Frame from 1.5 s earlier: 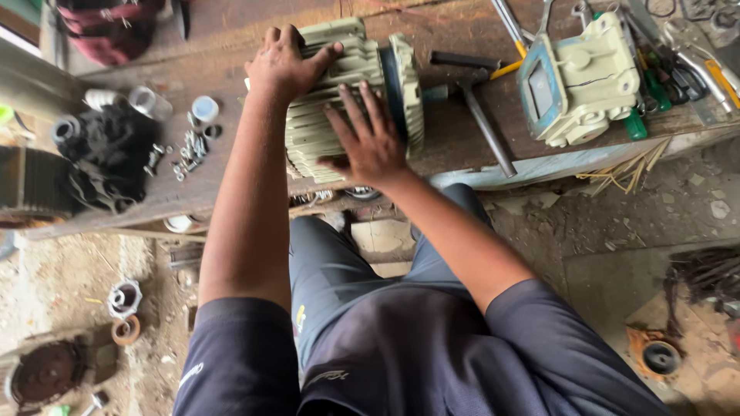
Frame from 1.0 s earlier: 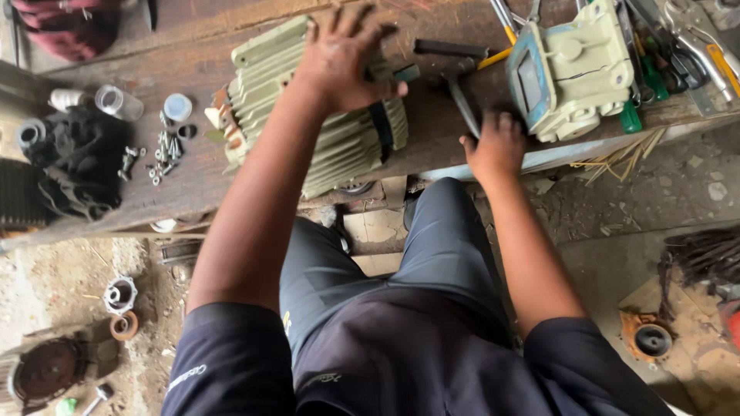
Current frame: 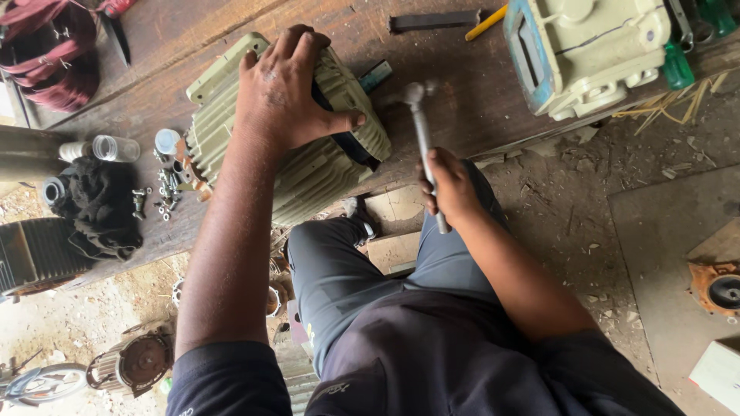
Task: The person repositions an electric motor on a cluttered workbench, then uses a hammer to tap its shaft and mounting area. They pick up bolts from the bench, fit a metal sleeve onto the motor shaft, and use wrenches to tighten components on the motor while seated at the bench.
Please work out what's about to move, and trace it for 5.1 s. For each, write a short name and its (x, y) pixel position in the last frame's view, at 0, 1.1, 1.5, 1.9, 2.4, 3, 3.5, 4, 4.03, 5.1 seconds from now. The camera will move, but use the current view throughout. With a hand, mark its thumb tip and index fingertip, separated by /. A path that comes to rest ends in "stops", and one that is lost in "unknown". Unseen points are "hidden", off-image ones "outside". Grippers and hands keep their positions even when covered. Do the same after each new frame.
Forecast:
steel ball-peen hammer: (424, 143) (425, 149) (434, 141) (430, 146) (424, 151) (445, 142) (440, 144) (443, 143) (457, 137) (453, 145)
right hand: (432, 153)/(422, 168) (435, 154)/(422, 171) (436, 149)/(427, 167) (441, 151)/(426, 170) (434, 152)/(421, 170) (448, 149)/(429, 167) (449, 148)/(428, 167) (453, 147)/(431, 167) (450, 147)/(431, 168) (449, 153)/(428, 171)

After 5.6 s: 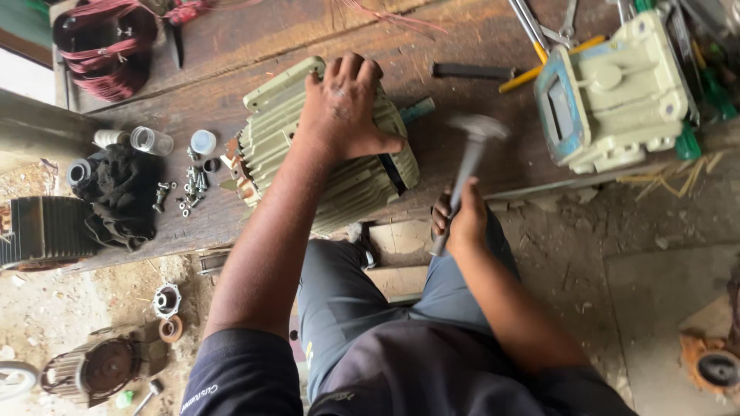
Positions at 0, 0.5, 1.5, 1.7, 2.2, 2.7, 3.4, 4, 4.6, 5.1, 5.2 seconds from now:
steel ball-peen hammer: (465, 173) (468, 173) (467, 186) (453, 182) (444, 183) (447, 186) (445, 189) (451, 188) (451, 188) (437, 185) (448, 187)
left hand: (395, 144)/(372, 69) (396, 143)/(372, 70) (382, 94)/(382, 87) (391, 110)/(386, 97) (391, 105)/(384, 99) (391, 106)/(384, 99) (389, 104)/(381, 99) (389, 103)/(380, 96) (386, 105)/(378, 98) stops
right hand: (464, 180)/(443, 197) (465, 178)/(441, 197) (470, 198)/(459, 196) (454, 200)/(442, 200) (456, 199)/(439, 211) (448, 201)/(434, 212) stops

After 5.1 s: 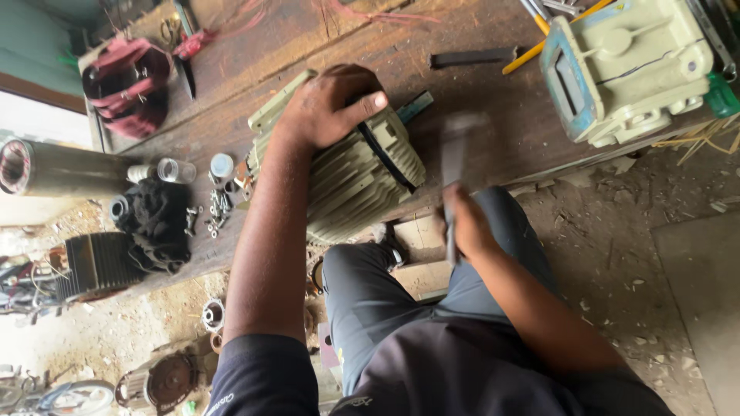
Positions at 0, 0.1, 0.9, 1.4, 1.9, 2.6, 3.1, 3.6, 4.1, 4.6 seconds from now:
steel ball-peen hammer: (452, 173) (464, 174) (447, 180) (478, 185) (479, 183) (459, 176) (474, 173) (461, 169) (467, 170) (484, 166)
right hand: (465, 185)/(453, 197) (467, 183)/(453, 196) (466, 184)/(449, 201) (493, 214)/(512, 188) (482, 204)/(470, 208) (462, 195)/(448, 202) (466, 193)/(454, 201) (456, 192)/(452, 199) (454, 191)/(452, 199) (466, 190)/(463, 195)

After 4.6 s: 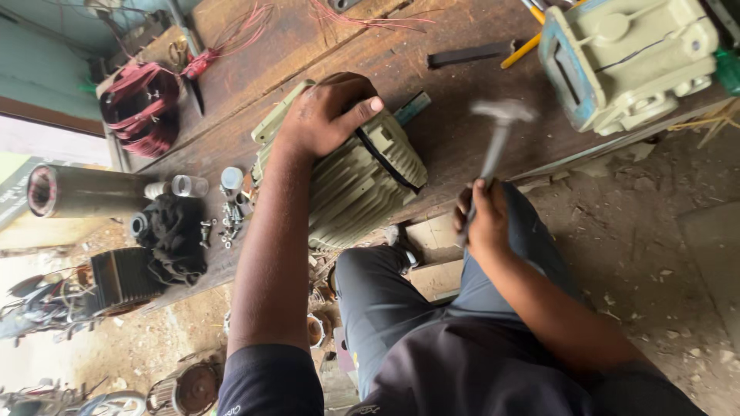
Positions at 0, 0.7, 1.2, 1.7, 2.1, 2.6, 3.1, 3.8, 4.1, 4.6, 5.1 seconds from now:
steel ball-peen hammer: (490, 162) (486, 172) (475, 162) (447, 188) (477, 169) (455, 184) (470, 172) (464, 175) (473, 170) (463, 170) (438, 121)
right hand: (474, 186)/(471, 192) (460, 193)/(459, 202) (461, 193)/(462, 196) (450, 205)/(450, 207) (464, 197)/(465, 200) (454, 206)/(452, 207) (453, 207)/(455, 204) (453, 204)/(456, 203) (455, 206)/(459, 204) (457, 202)/(458, 198) (440, 156)/(442, 154)

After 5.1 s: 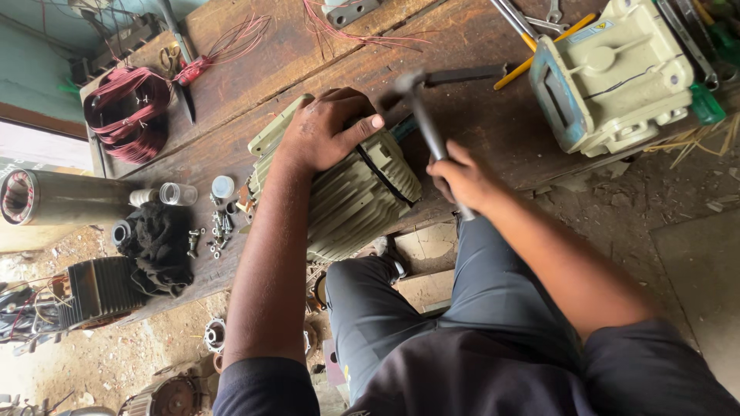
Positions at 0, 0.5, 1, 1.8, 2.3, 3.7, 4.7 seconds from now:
pale green finned electric motor: (331, 174) (331, 175) (301, 204) (332, 174) (333, 174) (317, 175) (317, 175)
steel ball-peen hammer: (431, 135) (475, 114) (477, 127) (472, 143) stops
left hand: (382, 120)/(368, 112) (382, 115)/(370, 106) (352, 233)/(315, 208) (302, 174)/(260, 130) (277, 172)/(256, 160) (238, 228)/(237, 224) (323, 267)/(320, 252)
right hand: (432, 169)/(434, 167) (464, 148)/(473, 142) (440, 96)/(443, 77) (430, 183)/(439, 169) (427, 208)/(446, 185) (499, 161)/(504, 154) (396, 273)/(394, 250)

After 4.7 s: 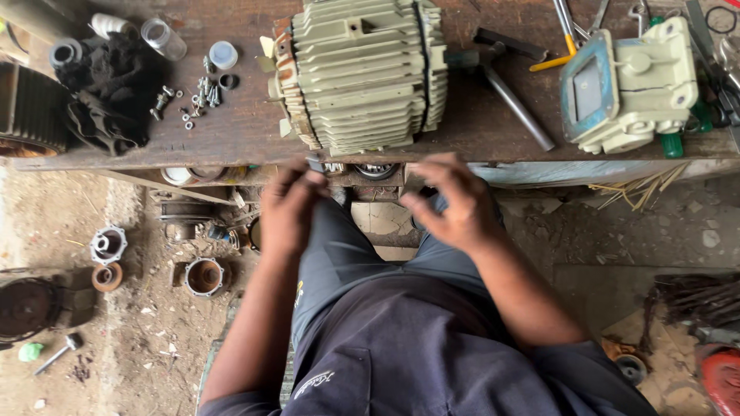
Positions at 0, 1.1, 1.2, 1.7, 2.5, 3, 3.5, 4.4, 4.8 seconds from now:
pale green finned electric motor: (358, 72) (358, 72) (358, 72) (357, 82) (356, 87) (356, 88) (358, 83) (376, 67) (376, 67)
steel bolt: hidden (442, 173) (463, 131) (449, 94) (440, 95) (441, 98) (444, 86) (475, 55) (493, 53)
left hand: (314, 177)/(314, 163) (427, 196)/(428, 180) (384, 152)/(389, 122) (381, 75)/(375, 55) (381, 80)/(376, 57) (380, 79)/(377, 57) (388, 64)/(378, 51) (279, 63)/(250, 36) (222, 104)/(219, 96)
right hand: (404, 196)/(415, 170) (459, 176)/(468, 162) (470, 137)/(478, 126) (457, 96)/(461, 88) (444, 96)/(451, 88) (446, 97)/(452, 92) (452, 83)/(456, 80) (480, 44)/(483, 53) (496, 48)/(496, 56)

